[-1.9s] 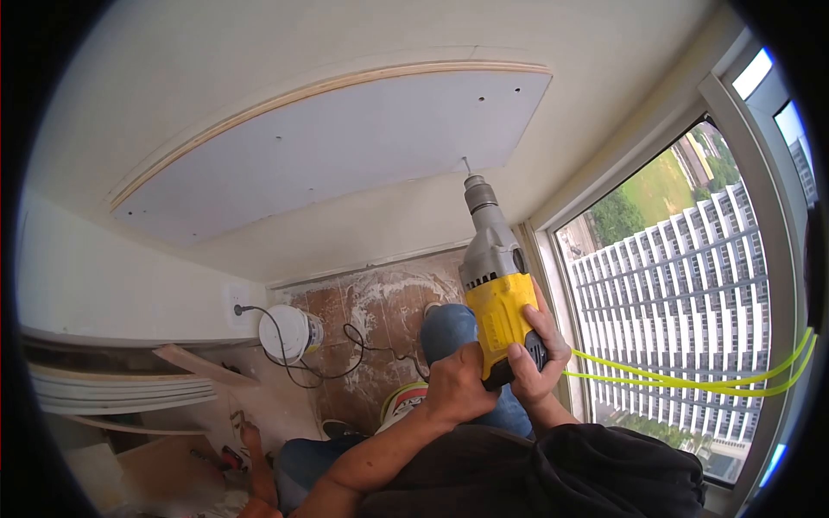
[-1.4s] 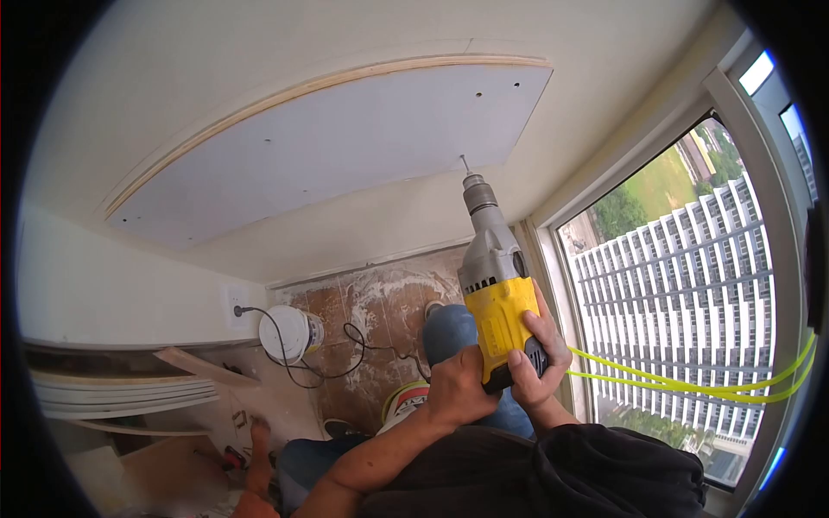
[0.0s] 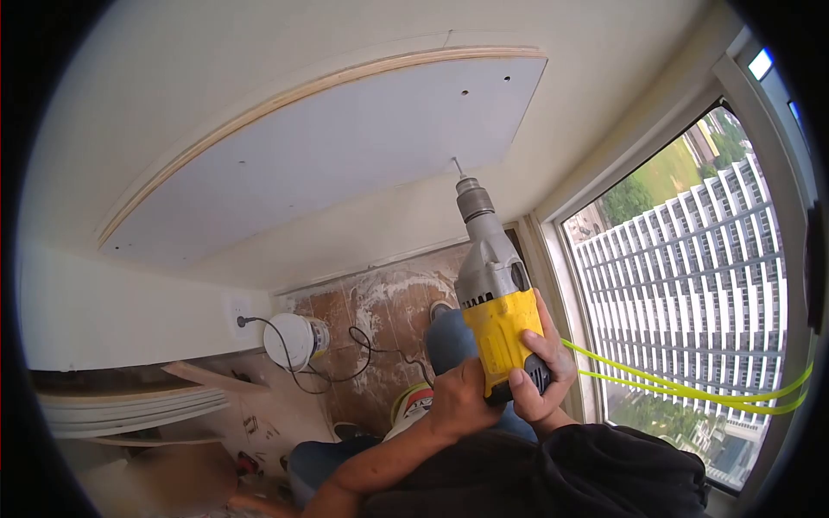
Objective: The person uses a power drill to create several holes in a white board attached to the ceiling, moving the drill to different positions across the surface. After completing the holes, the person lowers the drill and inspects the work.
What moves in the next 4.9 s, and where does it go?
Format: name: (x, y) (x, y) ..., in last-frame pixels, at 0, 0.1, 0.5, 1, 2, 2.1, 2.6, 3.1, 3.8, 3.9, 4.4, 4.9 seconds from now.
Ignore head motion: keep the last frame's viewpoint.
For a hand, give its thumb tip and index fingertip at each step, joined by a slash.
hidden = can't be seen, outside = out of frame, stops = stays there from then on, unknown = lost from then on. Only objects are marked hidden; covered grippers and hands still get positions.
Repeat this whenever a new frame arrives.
left hand: (508, 383)/(490, 373) (507, 383)/(490, 373) (510, 382)/(492, 371) (507, 385)/(494, 370) (510, 387)/(493, 371) (511, 387)/(494, 372) (512, 383)/(494, 372) (510, 385)/(498, 372) (511, 384)/(499, 372) (511, 384)/(498, 371) (512, 382)/(498, 370) (515, 389)/(503, 357)

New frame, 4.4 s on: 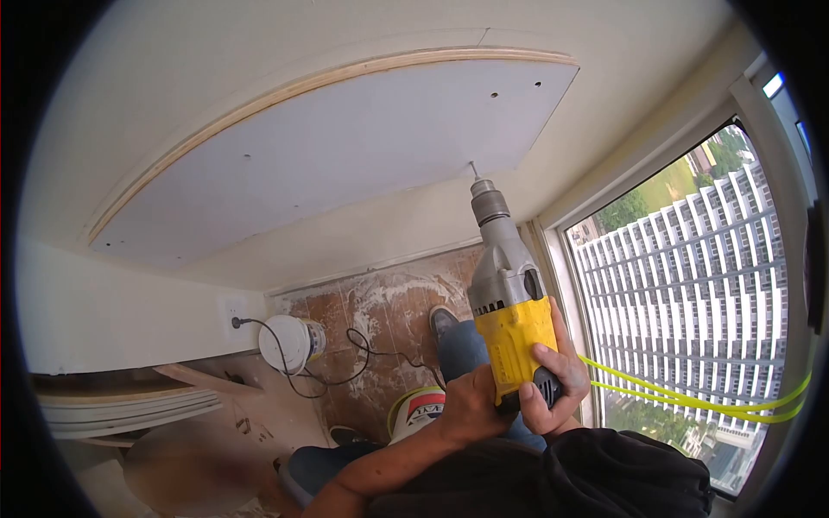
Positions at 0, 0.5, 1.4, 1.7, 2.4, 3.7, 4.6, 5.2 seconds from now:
left hand: (520, 391)/(507, 378) (523, 398)/(512, 365) (517, 401)/(504, 382) (515, 397)/(501, 379) (522, 395)/(513, 372) (522, 394)/(512, 375) (521, 393)/(514, 374) (522, 391)/(522, 366)

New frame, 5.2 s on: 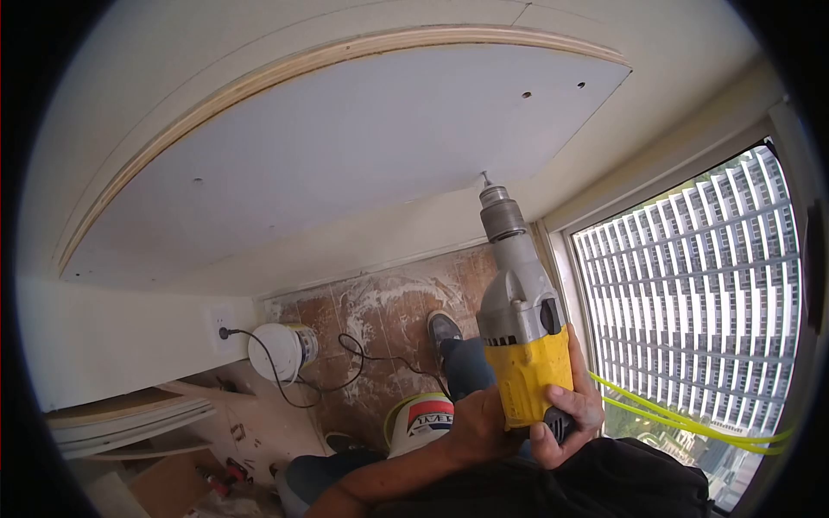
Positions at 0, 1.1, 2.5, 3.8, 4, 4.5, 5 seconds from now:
yellow and gray corded power drill: (523, 334) (522, 333) (512, 353) (538, 447) (538, 438) (544, 391) (545, 390)
left hand: (529, 418)/(531, 394) (535, 417)/(532, 388) (505, 426)/(481, 410) (517, 475)/(502, 461) (531, 477)/(512, 461) (536, 460)/(514, 442) (538, 467)/(514, 452)
right hand: (540, 425)/(553, 384) (540, 426)/(549, 383) (542, 346)/(476, 345) outside/(588, 430) (536, 499)/(580, 460) (546, 488)/(554, 483) (547, 493)/(548, 496)

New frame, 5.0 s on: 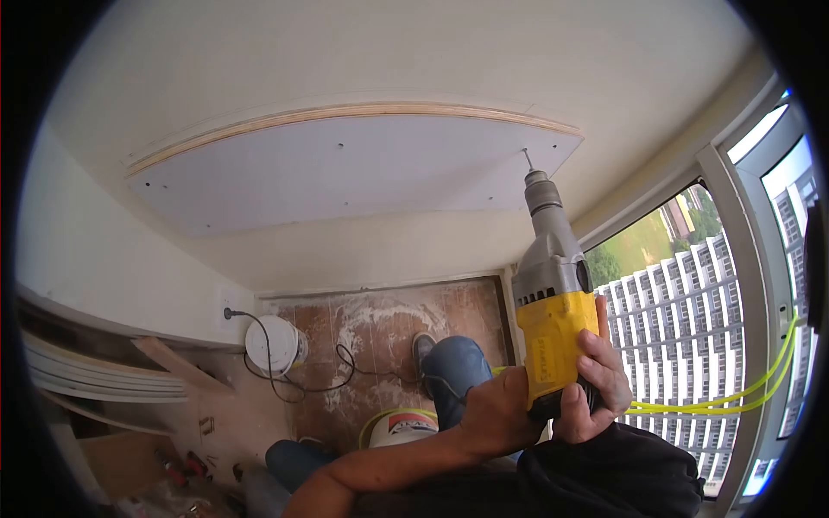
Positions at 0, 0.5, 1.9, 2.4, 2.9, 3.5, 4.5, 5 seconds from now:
left hand: (551, 401)/(531, 382) (555, 399)/(532, 378) (562, 393)/(544, 370) (563, 393)/(548, 368) (563, 389)/(549, 368) (564, 387)/(548, 364) stops
right hand: (572, 390)/(579, 363) (571, 390)/(580, 362) (574, 389)/(577, 367) (576, 385)/(579, 362) (575, 383)/(581, 359) (573, 384)/(580, 357) (582, 381)/(580, 349) (584, 378)/(585, 348)

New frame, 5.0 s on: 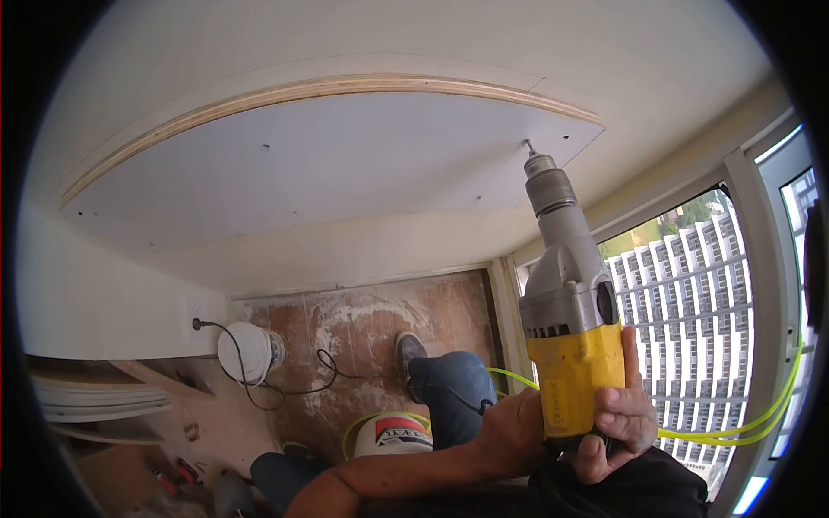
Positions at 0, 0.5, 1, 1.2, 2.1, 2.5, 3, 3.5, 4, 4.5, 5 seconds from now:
right hand: (591, 444)/(598, 420) (588, 449)/(594, 423) (595, 449)/(602, 425) (597, 434)/(605, 411) (554, 436)/(589, 398) (556, 435)/(588, 403) (562, 439)/(593, 402) (564, 440)/(595, 403) (569, 438)/(594, 406) (569, 442)/(596, 405) (566, 445)/(595, 407)

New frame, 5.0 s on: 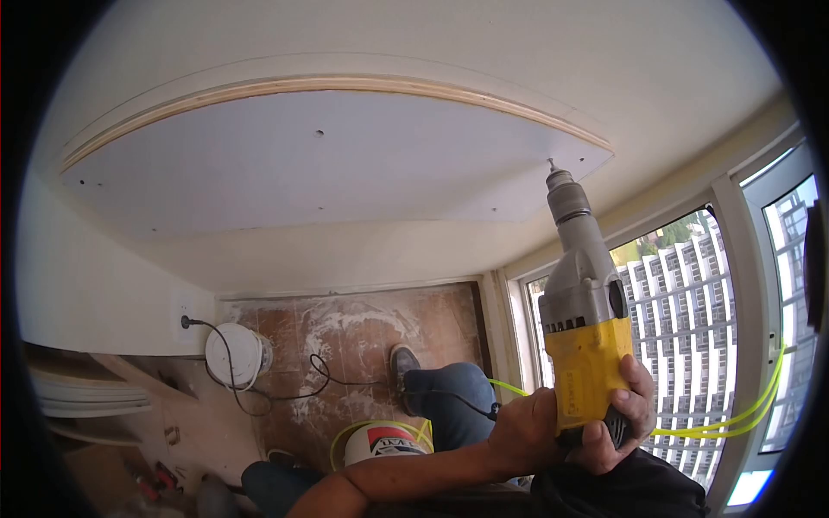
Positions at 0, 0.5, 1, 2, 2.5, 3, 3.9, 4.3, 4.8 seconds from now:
yellow and gray corded power drill: (584, 319) (585, 316) (583, 314) (581, 312) (579, 309) (587, 310) (507, 423) (375, 490) (357, 503)
left hand: (574, 425)/(567, 402) (576, 426)/(571, 399) (577, 425)/(574, 393) (579, 419)/(578, 391) (580, 412)/(567, 395) (582, 407)/(568, 385) (502, 500)/(432, 488) outside outside
right hand: (585, 435)/(613, 396) (588, 428)/(611, 387) (591, 429)/(613, 387) (592, 427)/(613, 385) (589, 425)/(610, 383) (666, 372)/(624, 276) (592, 383)/(456, 350) (432, 486)/(325, 426) (398, 500)/(312, 458)

